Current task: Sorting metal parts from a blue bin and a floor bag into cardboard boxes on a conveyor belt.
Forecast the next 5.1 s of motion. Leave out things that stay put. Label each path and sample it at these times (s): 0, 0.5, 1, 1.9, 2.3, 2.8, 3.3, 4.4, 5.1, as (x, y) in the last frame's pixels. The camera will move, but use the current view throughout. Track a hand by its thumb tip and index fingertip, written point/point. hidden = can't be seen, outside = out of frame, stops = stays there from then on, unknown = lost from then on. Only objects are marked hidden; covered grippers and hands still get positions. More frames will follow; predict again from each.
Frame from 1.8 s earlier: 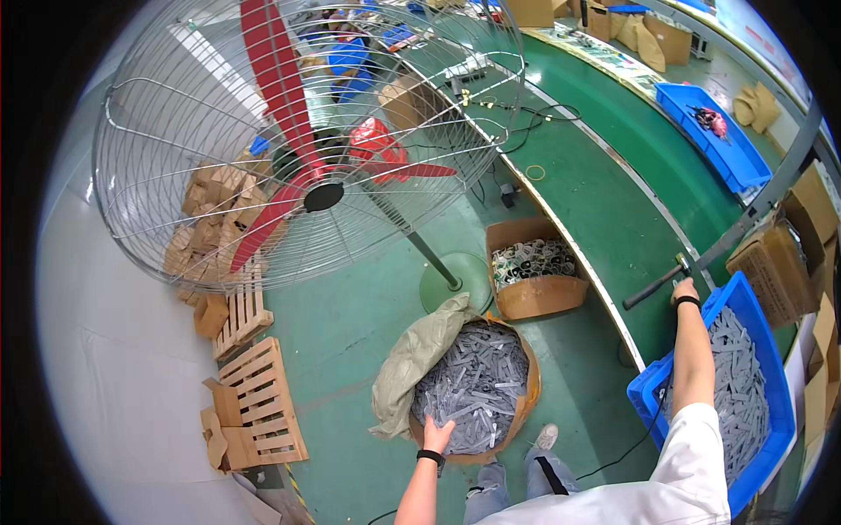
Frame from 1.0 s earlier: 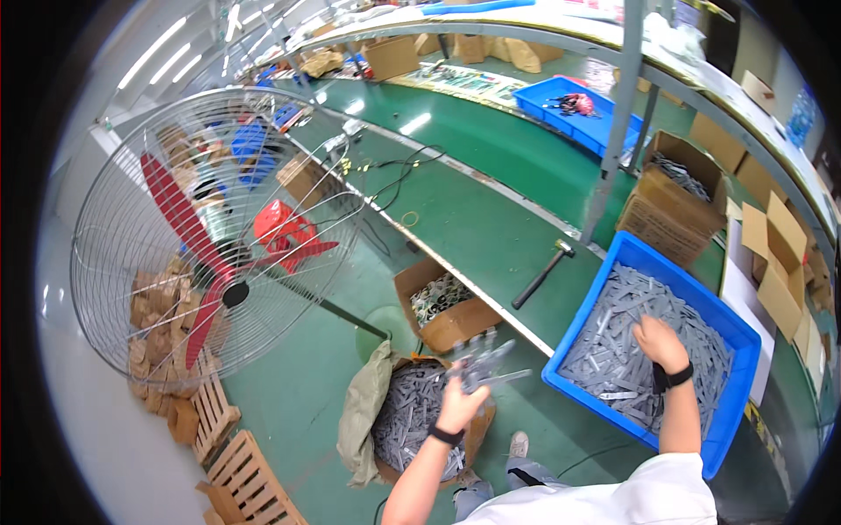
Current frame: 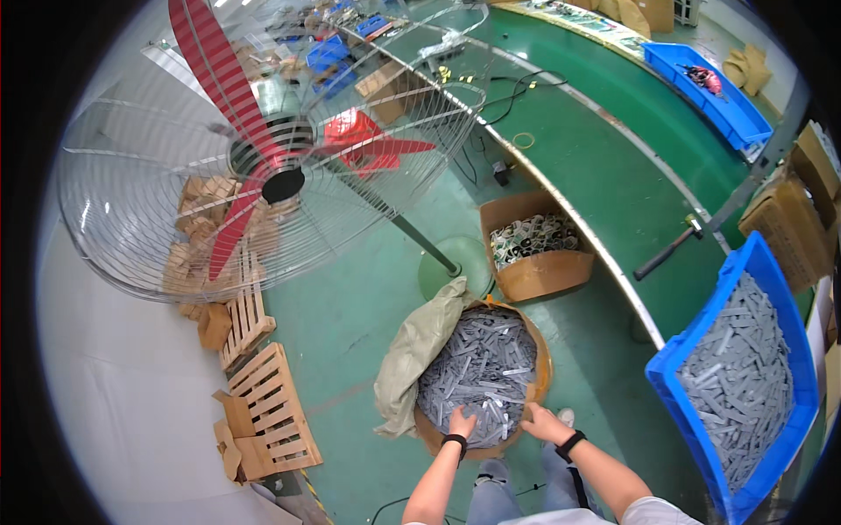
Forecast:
bunch of gray metal strips: hidden hidden hidden (517, 404) (525, 402) (506, 400) (483, 386) (455, 370) (519, 350)
left hand: (477, 414)/(464, 405) (452, 412)/(436, 425) (465, 413)/(447, 419) (501, 403)/(484, 399) (511, 395)/(506, 390) (493, 392)/(495, 389) (466, 385)/(474, 384) (422, 374)/(446, 367) (489, 346)/(526, 343)
right hand: (522, 424)/(528, 406) (528, 352)/(555, 349) (534, 370)/(555, 364) (533, 386)/(547, 381) (532, 391)/(533, 387) (507, 378)/(503, 387) (482, 368)/(474, 377) (436, 345)/(437, 349) (509, 323)/(486, 327)

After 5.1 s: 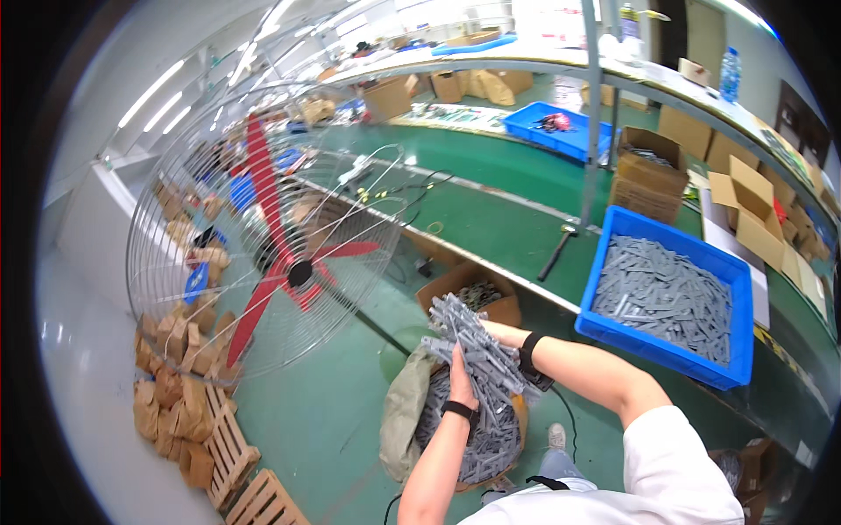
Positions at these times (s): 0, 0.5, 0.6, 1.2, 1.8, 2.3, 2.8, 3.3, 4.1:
bunch of gray metal strips: (478, 349) (662, 273) (668, 292) (656, 305) hidden hidden hidden hidden hidden
left hand: (457, 346)/(480, 340) (649, 256)/(646, 266) (667, 272)/(646, 275) (651, 322)/(648, 297) (552, 366)/(552, 355) (495, 459)/(478, 440) (505, 453)/(499, 434) (507, 449)/(499, 435) (446, 422)/(428, 422)
right hand: (462, 319)/(450, 334) (668, 247)/(655, 255) (681, 271)/(677, 275) (664, 309)/(668, 285) (672, 329)/(668, 301) (573, 414)/(576, 415) (561, 388)/(564, 386) (561, 386)/(563, 387) (471, 404)/(476, 393)

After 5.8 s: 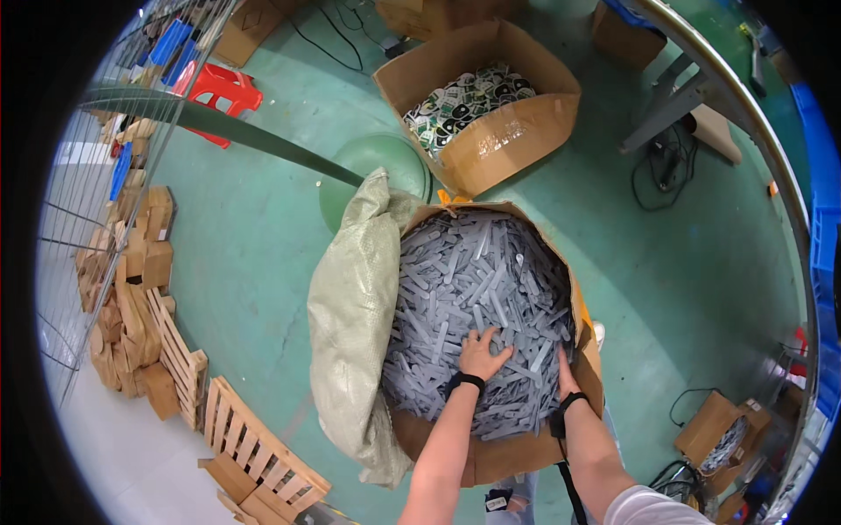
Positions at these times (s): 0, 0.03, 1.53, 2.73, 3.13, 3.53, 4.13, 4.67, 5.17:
large bunch of gray metal strips: (523, 367) (523, 367) (525, 373) (499, 409) (502, 442) (519, 486) (514, 524) outside hidden
left hand: (513, 352)/(497, 328) (514, 352)/(497, 328) (521, 367)/(507, 345) (474, 406)/(443, 369) (469, 460)/(424, 403) (496, 517)/(446, 444) unknown
right hand: (565, 343)/(553, 349) (564, 343)/(552, 349) (550, 360)/(523, 362) (532, 367)/(485, 373) (549, 405)/(482, 417) (615, 476)/(512, 494) outside unknown

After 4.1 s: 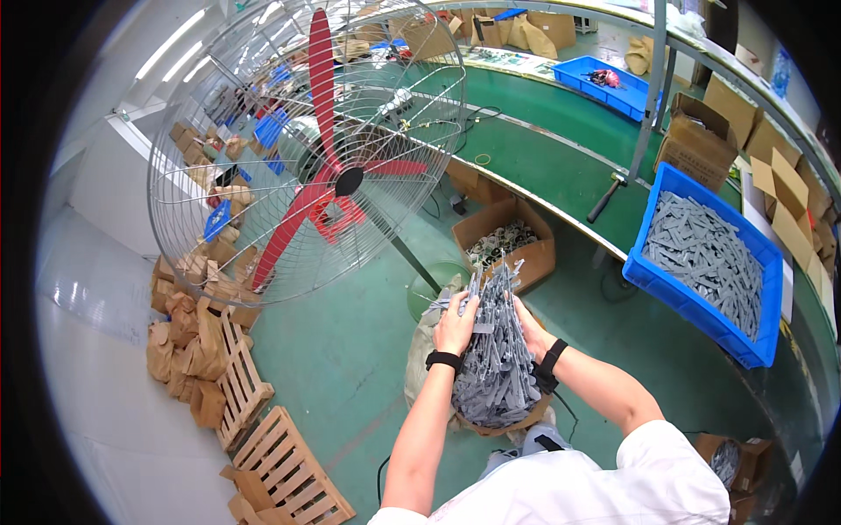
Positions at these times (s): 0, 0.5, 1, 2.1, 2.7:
large bunch of gray metal strips: (495, 337) (518, 299) (665, 240) (689, 241) (689, 241)
left hand: (475, 301)/(466, 292) (506, 263)/(493, 257) (683, 189)/(661, 182) (656, 306)/(656, 306) (492, 406)/(475, 403)
right hand: (508, 293)/(488, 304) (544, 255)/(519, 269) (711, 201)/(687, 202) (720, 288)/(715, 276) (526, 372)/(535, 360)

